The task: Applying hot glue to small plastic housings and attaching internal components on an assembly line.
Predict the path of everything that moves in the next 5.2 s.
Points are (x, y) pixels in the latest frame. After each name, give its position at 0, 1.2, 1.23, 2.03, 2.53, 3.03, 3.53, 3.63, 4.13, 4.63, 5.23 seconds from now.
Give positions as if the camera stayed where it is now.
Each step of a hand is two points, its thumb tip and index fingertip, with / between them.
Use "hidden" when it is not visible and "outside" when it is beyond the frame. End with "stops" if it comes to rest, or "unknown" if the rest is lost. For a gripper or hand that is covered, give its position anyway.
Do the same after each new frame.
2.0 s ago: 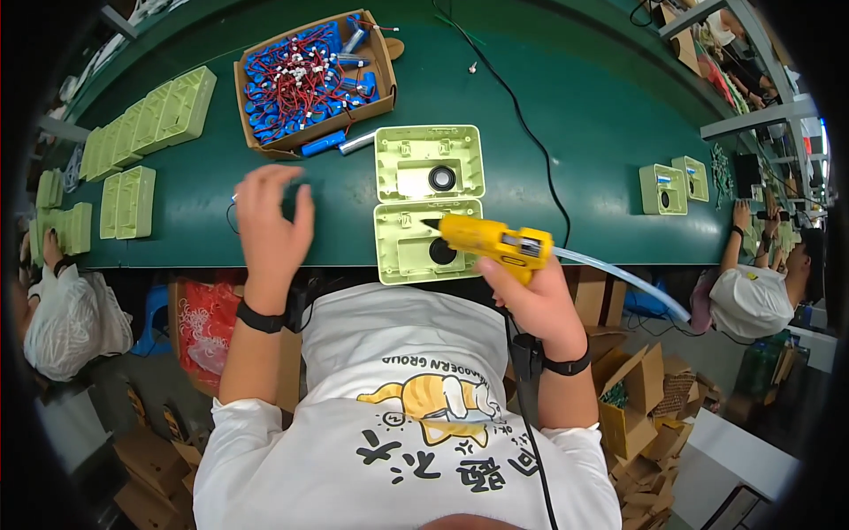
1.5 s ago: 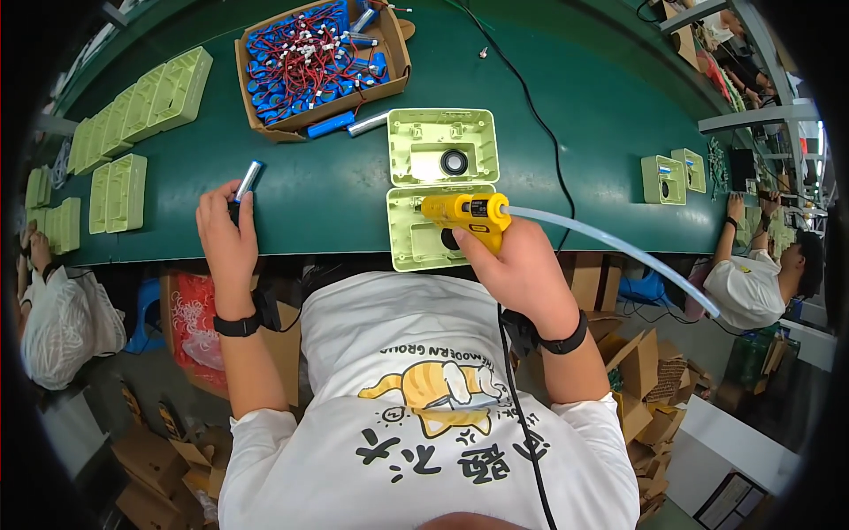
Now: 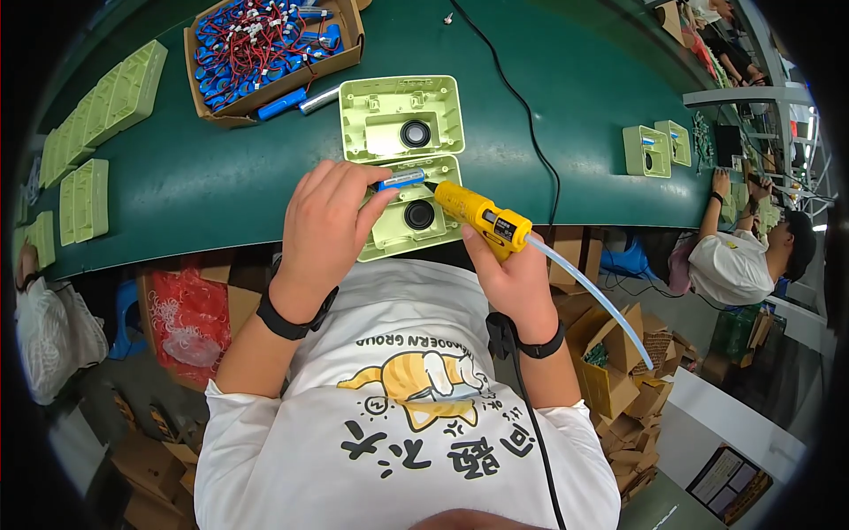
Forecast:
yellow hot glue gun: (480, 217) (475, 226) (475, 226) (479, 226) (432, 210) (438, 210) (436, 208) (435, 210) (433, 213) (434, 211) (510, 207)
left hand: (391, 195)/(381, 177) (387, 204)/(388, 185) (387, 205)/(390, 185) (361, 228)/(370, 193) (364, 218)/(359, 178) (364, 197)/(359, 184) (368, 210)/(365, 203) (367, 211)/(365, 205) (373, 220)/(362, 217) (376, 223)/(360, 222) (383, 254)/(386, 242)
right hand: (467, 232)/(470, 216) (466, 245)/(472, 239) (466, 244)/(472, 239) (469, 244)/(477, 240) (430, 234)/(434, 226) (428, 230)/(437, 225) (424, 231)/(434, 218) (423, 231)/(433, 219) (420, 233)/(434, 227) (425, 231)/(434, 220) (491, 227)/(490, 214)

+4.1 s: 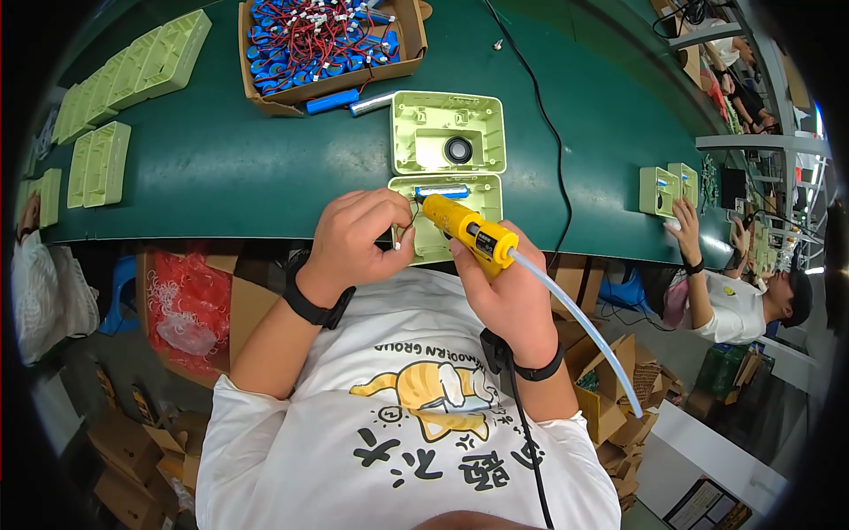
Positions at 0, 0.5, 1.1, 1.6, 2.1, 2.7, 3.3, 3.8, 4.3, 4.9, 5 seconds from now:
yellow hot glue gun: (467, 231) (468, 229) (537, 232) (607, 302) (599, 284) (473, 206) (478, 204) (492, 218) (499, 226) stops
light green plastic housing: (444, 219) (443, 218) (433, 215) (559, 173) (705, 176) stops
light green plastic housing: (448, 134) (448, 134) (448, 134) (448, 134) (449, 129) (420, 206) stops
blue wired battery: (442, 192) (441, 192) (464, 196) (611, 185) (751, 212) hidden hidden hidden hidden hidden hidden
blue and silver wired battery: (373, 103) (373, 103) (373, 103) (373, 103) (373, 103) (373, 103) (373, 103) (377, 107) (347, 107) (425, 182) (434, 183)
blue wired battery: (332, 101) (332, 101) (332, 101) (332, 101) (332, 101) (332, 101) (332, 101) (332, 101) (354, 119) (345, 134) (345, 134)
left hand: (405, 230)/(398, 225) (408, 233)/(395, 230) (410, 264)/(417, 253) (561, 217)/(577, 210) (437, 165)/(448, 142) (406, 243)/(389, 169) (412, 240)/(382, 152) (380, 120)/(386, 94) (353, 126)/(351, 101) (423, 191)/(406, 177) (435, 190)/(414, 181)
right hand: (454, 248)/(466, 243) (457, 246)/(466, 237) (519, 249)/(517, 237) (595, 317)/(579, 306) (586, 295)/(570, 287) (463, 228)/(451, 221) (466, 227)/(456, 227) (478, 237)/(480, 230) (484, 243)/(481, 231) stops

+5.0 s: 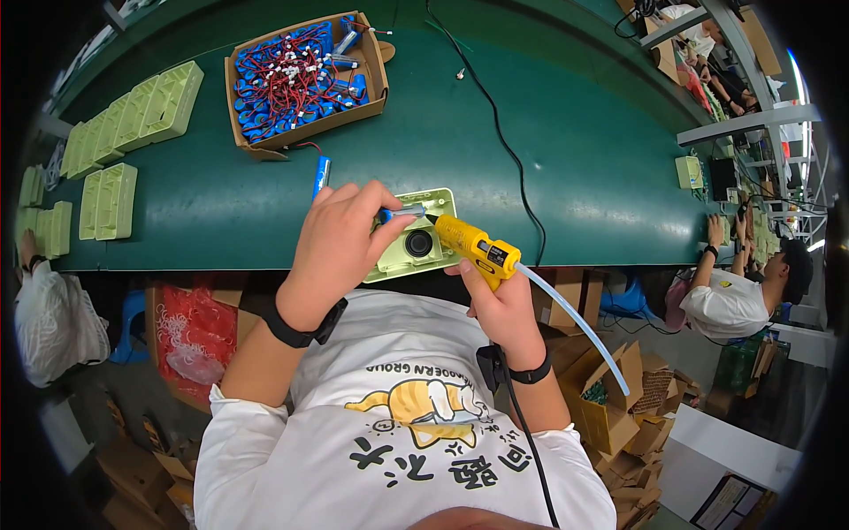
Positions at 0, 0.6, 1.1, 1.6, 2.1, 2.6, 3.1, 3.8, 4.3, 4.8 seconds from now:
yellow hot glue gun: (476, 246) (476, 251) (469, 251) (471, 254) (473, 254) (472, 255) (448, 244) (430, 246) (425, 246) (426, 240)
light green plastic housing: (407, 235) (407, 235) (406, 237) (406, 237) (406, 237) (407, 235) (400, 237) (389, 237) (382, 236) (374, 237)
left hand: (407, 219)/(388, 212) (409, 214)/(398, 204) (390, 210)/(393, 191) (383, 221)/(403, 197) (386, 220)/(406, 198) (387, 221)/(406, 198) (372, 226)/(397, 191) (366, 231)/(397, 194) stops
right hand: (462, 264)/(459, 248) (462, 267)/(458, 247) (457, 267)/(455, 250) (455, 269)/(456, 258) (457, 274)/(457, 265) (457, 272)/(455, 256) (442, 263)/(442, 245) (422, 266)/(427, 255) (419, 268)/(423, 257) (418, 258)/(422, 247)

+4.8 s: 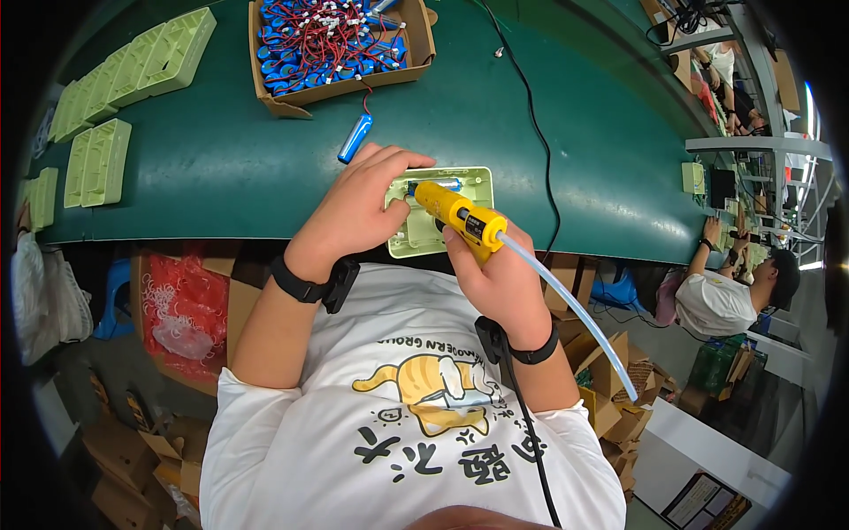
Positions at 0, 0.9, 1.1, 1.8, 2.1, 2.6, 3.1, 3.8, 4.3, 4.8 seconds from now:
yellow hot glue gun: (459, 216) (499, 227) (500, 236) (571, 275) (582, 251) (560, 180) (558, 183) (569, 184) (572, 191) (480, 215)
light green plastic housing: (438, 212) (517, 216) (553, 226) (741, 225) stops
light green plastic housing: (77, 168) (77, 168) (77, 168) (77, 168) (77, 168) (77, 176) (95, 188) (411, 279) (421, 209) (413, 211)
light green plastic housing: (106, 162) (106, 162) (106, 162) (106, 162) (106, 162) (112, 159) (130, 157) (448, 184) (434, 123) (429, 123)
blue and silver wired battery: (435, 185) (434, 190) (447, 190) (668, 191) hidden hidden hidden hidden hidden hidden
left hand: (392, 202)/(427, 165) (377, 202)/(400, 168) (379, 198)/(402, 168) (560, 179)/(590, 153) (409, 181)/(427, 161) (95, 181)/(82, 174) (110, 178)/(114, 175) (400, 238)/(400, 234) (431, 177)/(419, 169) (341, 151)/(326, 144)
right hand: (450, 234)/(454, 223) (479, 250)/(476, 233) (487, 256)/(485, 230) (553, 293)/(538, 277) (566, 261)/(543, 250) (552, 191)/(538, 186) (551, 195)/(537, 189) (568, 203)/(547, 192) (569, 207)/(552, 195) (477, 232)/(461, 217)

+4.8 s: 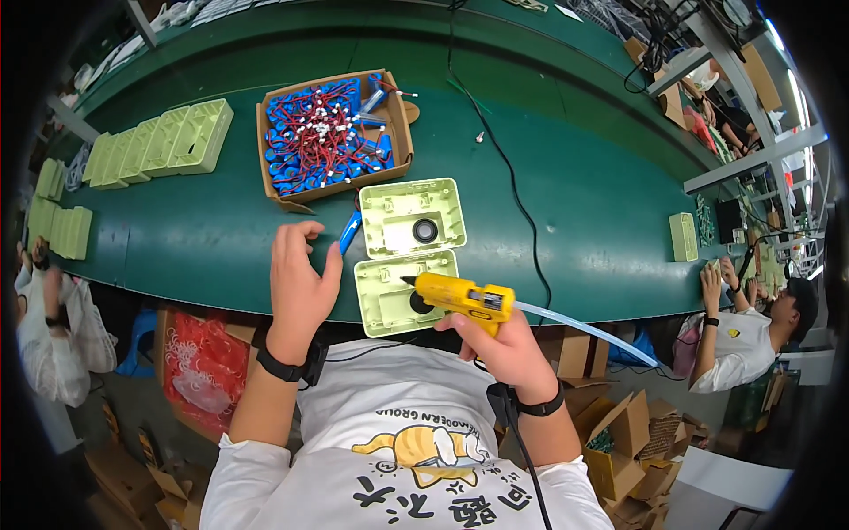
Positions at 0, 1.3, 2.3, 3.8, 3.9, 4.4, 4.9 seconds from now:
yellow hot glue gun: (464, 298) (463, 309) (471, 313) stops
blue wired battery: (349, 232) (335, 269) (402, 279) (413, 278) stops
left hand: (340, 245)/(328, 238) (343, 274)/(333, 259) (400, 280)/(391, 274) (395, 294)/(386, 296) (395, 293)/(385, 295) (388, 289)/(388, 282) (388, 308)/(395, 284)
right hand: (460, 315)/(448, 301) (453, 330)/(460, 323) (461, 332)/(463, 320) (465, 329)/(462, 308) (465, 329)/(461, 308) (461, 327)/(460, 319) (462, 326)/(459, 319)

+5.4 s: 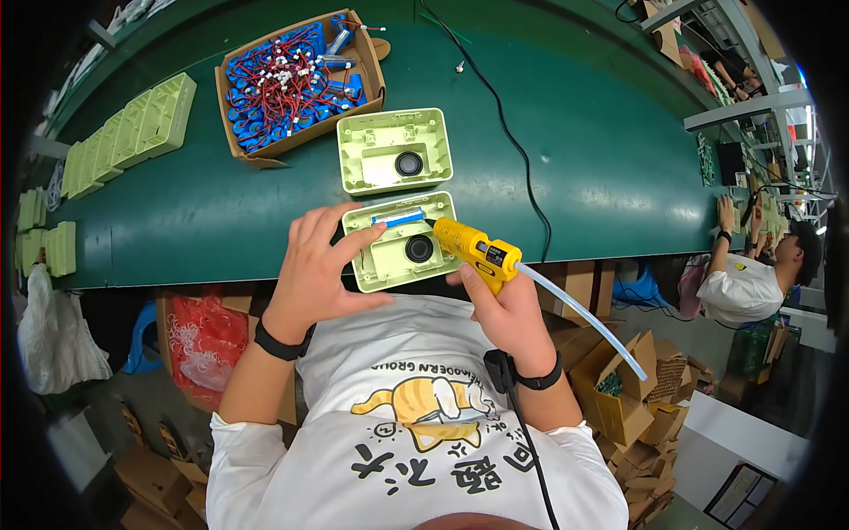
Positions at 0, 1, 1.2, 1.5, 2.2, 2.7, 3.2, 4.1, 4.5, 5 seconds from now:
yellow hot glue gun: (475, 249) (447, 239) (449, 240) (455, 241) (450, 245) (536, 281) (565, 257) (401, 207) (429, 213) (467, 235)
light green plastic housing: (401, 241) (430, 237) (433, 235) (436, 234) (434, 234) (534, 192) (667, 127) stops
light green plastic housing: (394, 150) (394, 150) (394, 150) (394, 150) (394, 150) (394, 150) (398, 148) (375, 232) (373, 236) (390, 253)
blue wired battery: (398, 219) (417, 214) (417, 212) (418, 214) (420, 213) (552, 183) hidden hidden hidden hidden
left hand: (385, 285)/(383, 229) (399, 277)/(383, 237) (398, 276)/(384, 237) (398, 278)/(384, 237) (400, 279)/(378, 236) (511, 237)/(517, 211) (365, 199)/(371, 169) (364, 271)/(323, 211) (362, 278)/(320, 215) (392, 305)/(359, 233)
right hand: (463, 268)/(458, 254) (435, 263)/(438, 253) (437, 265)/(440, 253) (442, 260)/(443, 253) (443, 266)/(441, 259) (537, 310)/(510, 310) (557, 275)/(538, 275) (393, 236)/(400, 252) (419, 236)/(416, 245) (452, 260)/(448, 253)

